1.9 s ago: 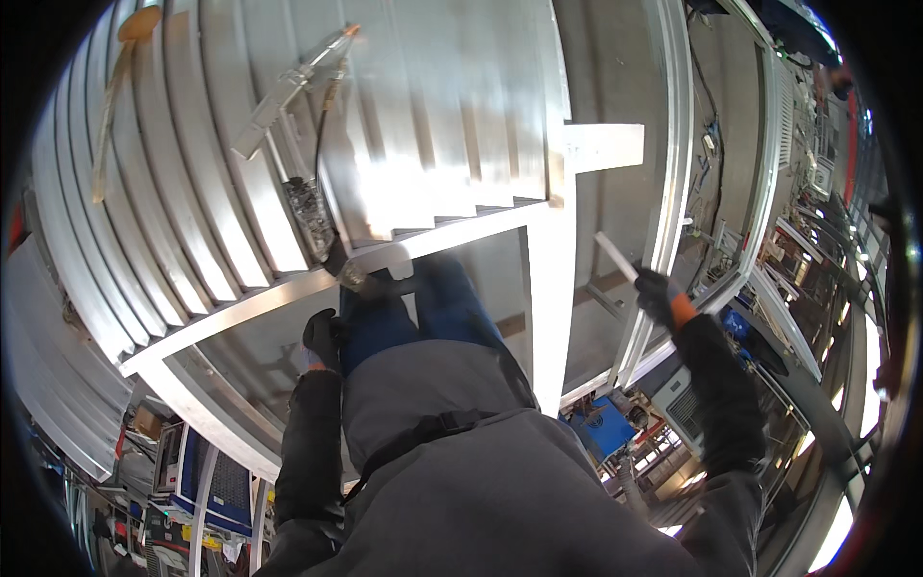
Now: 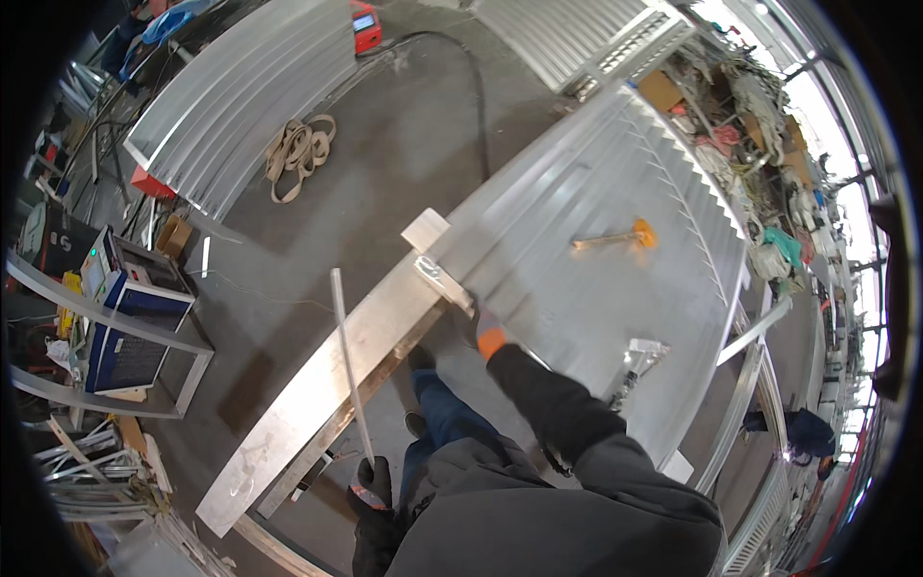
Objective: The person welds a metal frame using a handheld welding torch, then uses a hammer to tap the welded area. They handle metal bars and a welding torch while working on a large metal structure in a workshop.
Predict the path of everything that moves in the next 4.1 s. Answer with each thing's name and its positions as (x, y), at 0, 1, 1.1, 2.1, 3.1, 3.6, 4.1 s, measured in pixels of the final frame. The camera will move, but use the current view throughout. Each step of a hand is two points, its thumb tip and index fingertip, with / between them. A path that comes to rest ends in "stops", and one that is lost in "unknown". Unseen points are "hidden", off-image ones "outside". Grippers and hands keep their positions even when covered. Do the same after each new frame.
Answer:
short flat aluminium strip: (350, 372) (331, 217) (368, 198) (587, 200) (573, 202) (419, 77) (471, 48)
left hand: (382, 461)/(384, 470) (345, 252)/(359, 268) (372, 235)/(381, 251) (521, 193)/(530, 193) (516, 186)/(519, 190) (385, 87)/(379, 90) (451, 61)/(452, 66)
right hand: (465, 308)/(470, 295) (473, 227)/(475, 221) (470, 220)/(472, 213) (458, 234)/(467, 231) (463, 235)/(471, 230) (500, 209)/(500, 208) (582, 117)/(591, 126)

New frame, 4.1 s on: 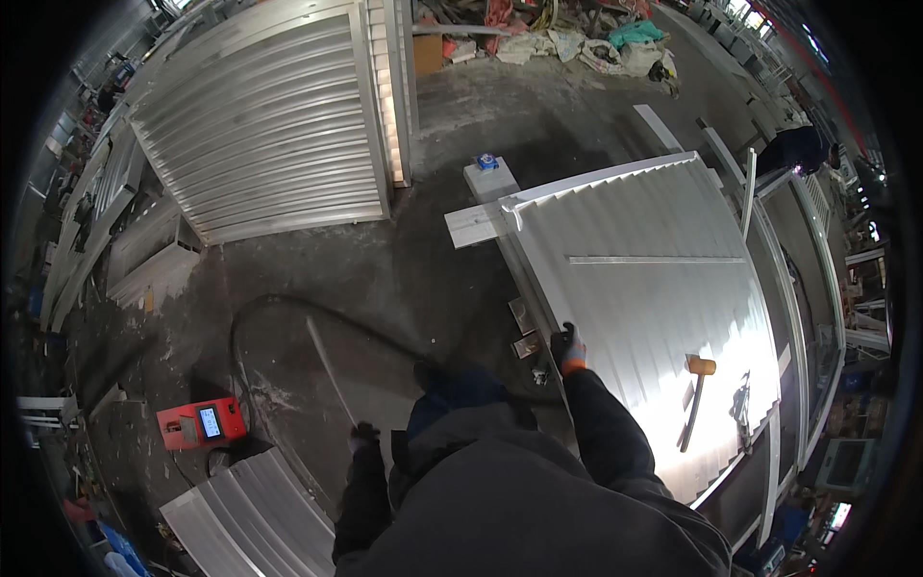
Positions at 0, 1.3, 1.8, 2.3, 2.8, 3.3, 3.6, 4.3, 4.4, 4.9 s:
short flat aluminium strip: (332, 375) (544, 175) (545, 187) (547, 200) (540, 191) (528, 136) (549, 134) (553, 311) (537, 360) (558, 512)
long flat aluminium strip: (658, 260) (658, 260) (658, 260) (658, 260) (658, 260) (672, 255) (671, 261) (601, 292) (582, 341) (589, 503)
louvered aluminium panel: (663, 317) (670, 328) (670, 327) (696, 319) (672, 339) (651, 344) stops
left hand: (359, 422)/(366, 421) (493, 217)/(495, 208) (535, 224)/(532, 217) (506, 240)/(512, 249) (505, 236)/(506, 243) (467, 178)/(460, 185) (485, 171)/(484, 178) (510, 316)/(497, 329) (539, 352)/(525, 364) (573, 502)/(566, 503)
right hand: (554, 335)/(564, 324) (513, 258)/(523, 254) (511, 257)/(522, 253) (516, 262)/(529, 256) (509, 260)/(520, 253) (581, 270)/(593, 286) (587, 272)/(591, 283) (482, 322)/(489, 333) (447, 393)/(452, 395) (484, 507)/(486, 507)

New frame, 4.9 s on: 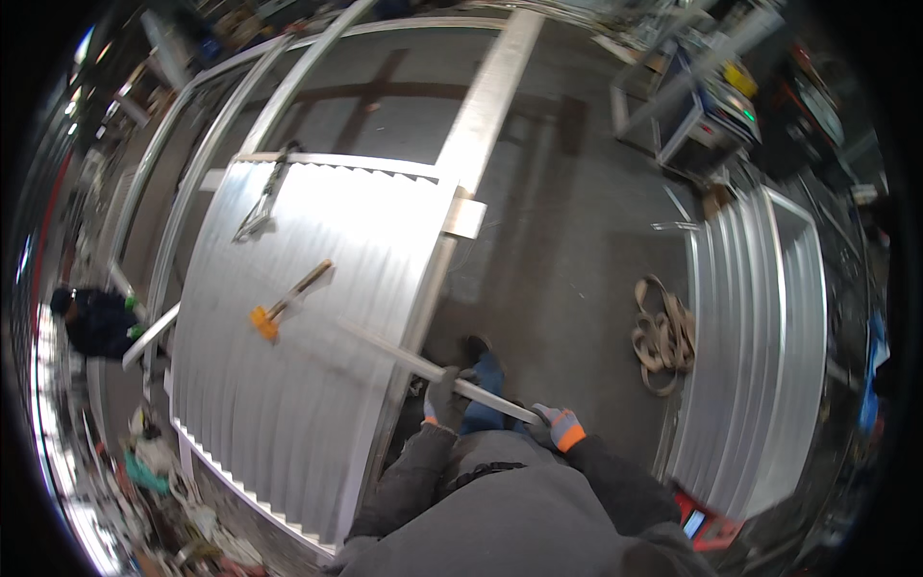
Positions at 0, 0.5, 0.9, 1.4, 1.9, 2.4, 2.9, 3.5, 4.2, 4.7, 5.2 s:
short flat aluminium strip: (469, 389) (525, 154) (514, 135) (506, 132) (506, 132) (506, 132) (506, 132) (506, 132) (512, 148) (550, 130) (611, 103)
long flat aluminium strip: (433, 372) (500, 102) (496, 86) (496, 105) (496, 105) (496, 105) (496, 105) (496, 105) (499, 100) (500, 71) (574, 54)
short flat aluminium strip: hidden hidden hidden hidden hidden hidden hidden (447, 128) (510, 136) (547, 115) (610, 92)
louvered aluminium panel: (296, 332) (296, 332) (292, 152) (344, 133) (386, 108) (380, 78) (334, 63) (324, 108) (373, 39) stops
left hand: (451, 369)/(459, 367) (473, 238)/(472, 237) (451, 178)/(444, 181) (439, 199)/(432, 204) (430, 180)/(422, 185) (433, 178)/(424, 181) (450, 197)/(448, 205) (434, 202)/(431, 211) (478, 174)/(478, 175) (508, 70)/(523, 76) (608, 80)/(608, 85)
right hand: (532, 422)/(533, 414) (550, 216)/(548, 211) (520, 183)/(523, 188) (535, 158)/(541, 156) (498, 183)/(496, 181) (428, 178)/(428, 171) (342, 207)/(338, 204) (508, 146)/(508, 150) (521, 174)/(526, 173) (588, 159)/(596, 161) (642, 119)/(647, 123)

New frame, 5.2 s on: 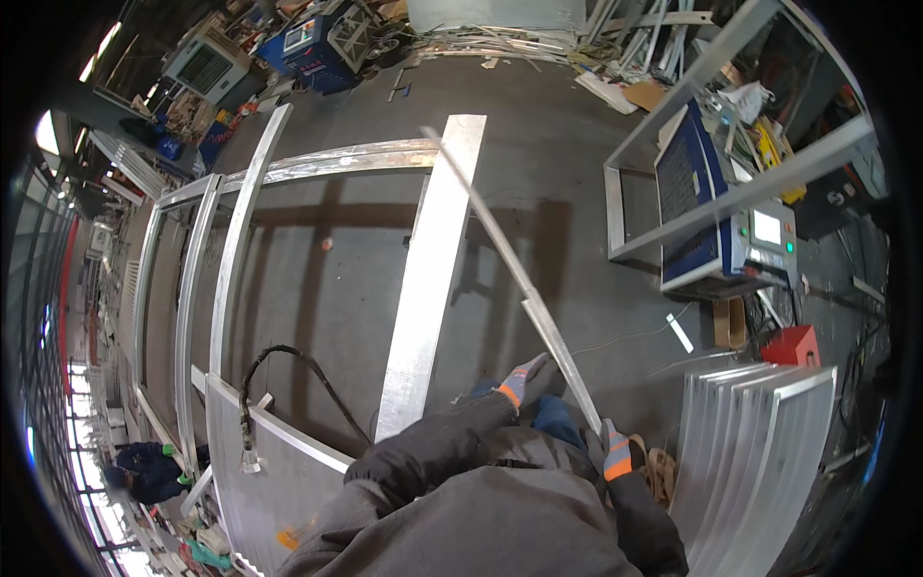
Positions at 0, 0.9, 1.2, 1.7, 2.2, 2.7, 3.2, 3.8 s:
short flat aluminium strip: (565, 368) (574, 265) (562, 239) (540, 159) (562, 131) (584, 158) (580, 146) (542, 144)
long flat aluminium strip: (519, 277) (552, 198) (536, 182) (512, 114) (528, 84) (542, 110) (529, 121) (510, 114)
short flat aluminium strip: (562, 364) (572, 273) (561, 248) (537, 154) (547, 109) (505, 73) (549, 134) (551, 129)
left hand: (553, 372)/(556, 368) (447, 288)/(447, 289) (447, 278)/(447, 279) (544, 155)/(554, 160) (542, 95)/(550, 100) (487, 59)/(499, 58) (526, 111)/(537, 115) (542, 109)/(544, 114)
right hand: (587, 434)/(598, 427) (588, 319)/(596, 319) (583, 286)/(592, 283) (570, 195)/(572, 198) (602, 156)/(603, 161) (650, 205)/(654, 205) (630, 174)/(628, 156) (594, 167)/(591, 173)

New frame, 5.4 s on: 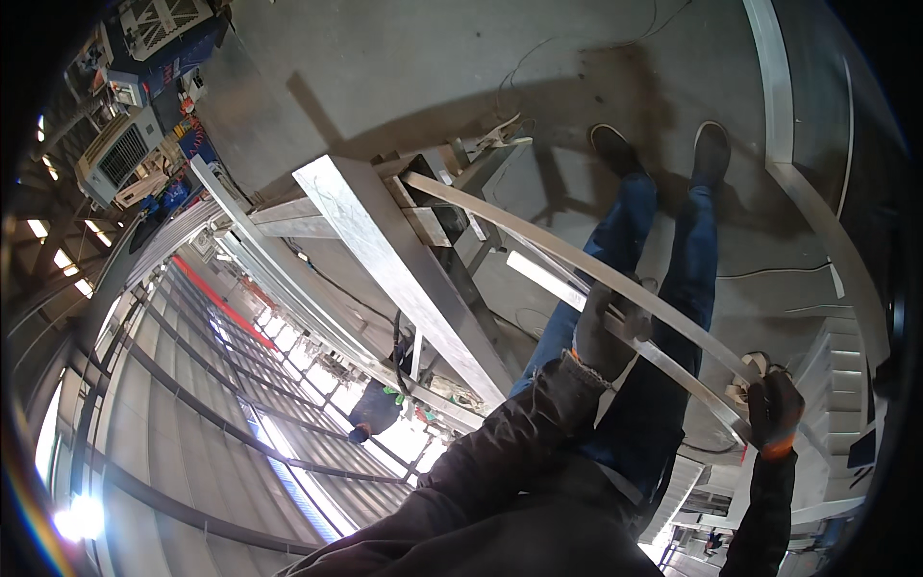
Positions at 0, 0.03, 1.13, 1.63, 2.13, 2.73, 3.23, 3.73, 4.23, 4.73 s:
short flat aluminium strip: (642, 346) (641, 343) (531, 244) (548, 241) (547, 233) (513, 314) (516, 318) (542, 274) (580, 175) (572, 192)
long flat aluminium strip: (591, 265) (591, 263) (699, 253) (659, 211) (600, 140) (586, 177) (577, 147) (655, 153) (709, 148) (808, 221)
short flat aluminium strip: (598, 296) (598, 294) (492, 229) (532, 229) (514, 209) (499, 300) (495, 302) (521, 264) (567, 176) (557, 190)
left hand: (610, 281)/(630, 293) (610, 278)/(630, 291) (484, 205)/(506, 191) (521, 200)/(533, 178) (555, 193)/(558, 176) (528, 281)/(529, 261) (536, 283)/(534, 262) (527, 239)/(526, 215) (514, 135)/(528, 128) (499, 152)/(515, 154)
right hand: (759, 386)/(765, 385) (760, 382)/(766, 380) (672, 247)/(668, 224) (796, 266)/(795, 227) (565, 141)/(556, 128) (517, 179)/(508, 170) (511, 159)/(502, 141) (732, 176)/(739, 142) (829, 186)/(819, 162) (863, 246)/(872, 221)

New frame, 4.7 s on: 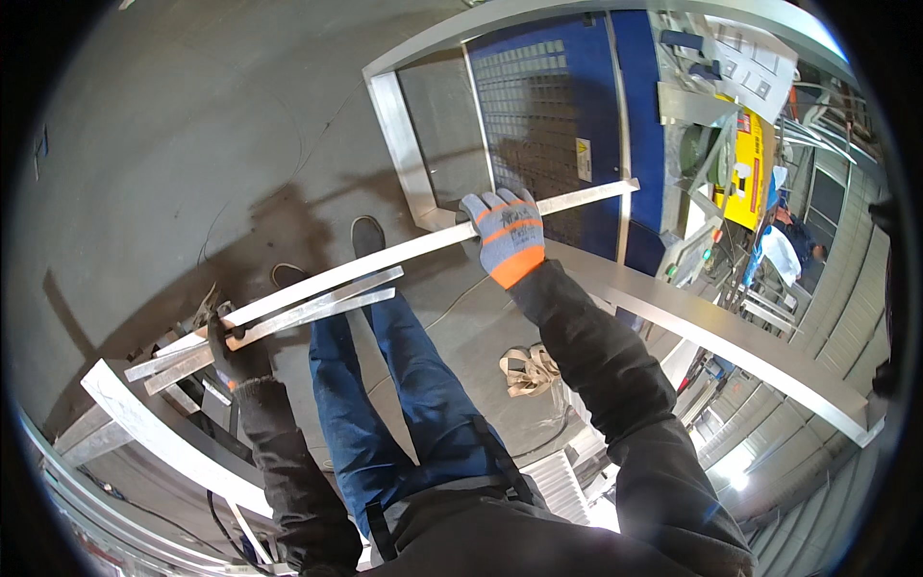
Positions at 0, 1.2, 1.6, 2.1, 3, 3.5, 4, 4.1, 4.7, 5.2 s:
short flat aluminium strip: (267, 329) (276, 492) (249, 473) (305, 475) (305, 472) (338, 471) (343, 465) (341, 463) (341, 469) (348, 464)
long flat aluminium strip: (404, 252) (210, 412) stops
short flat aluminium strip: (257, 332) (261, 491) (227, 465) (274, 466) (277, 469) hidden hidden hidden hidden hidden
metal file with yellow and grey handle: hidden hidden hidden hidden (196, 347) (225, 352) (261, 335) (256, 337) (198, 355) (259, 324)
left hand: (212, 321)/(222, 318) (226, 479)/(226, 465) (206, 452)/(209, 436) (269, 453)/(271, 441) (274, 453)/(277, 439) (294, 457)/(306, 458) (280, 456)/(301, 456) (275, 455)/(303, 456) (284, 461)/(296, 452) (283, 458)/(291, 451)
right hand: (474, 228)/(471, 208) (254, 378)/(238, 369) (217, 353)/(194, 344) (205, 338)/(202, 329) (221, 344)/(215, 322) (265, 364)/(249, 333) (307, 357)/(284, 307) (300, 358)/(282, 309) (217, 367)/(211, 355) (291, 317)/(276, 317)

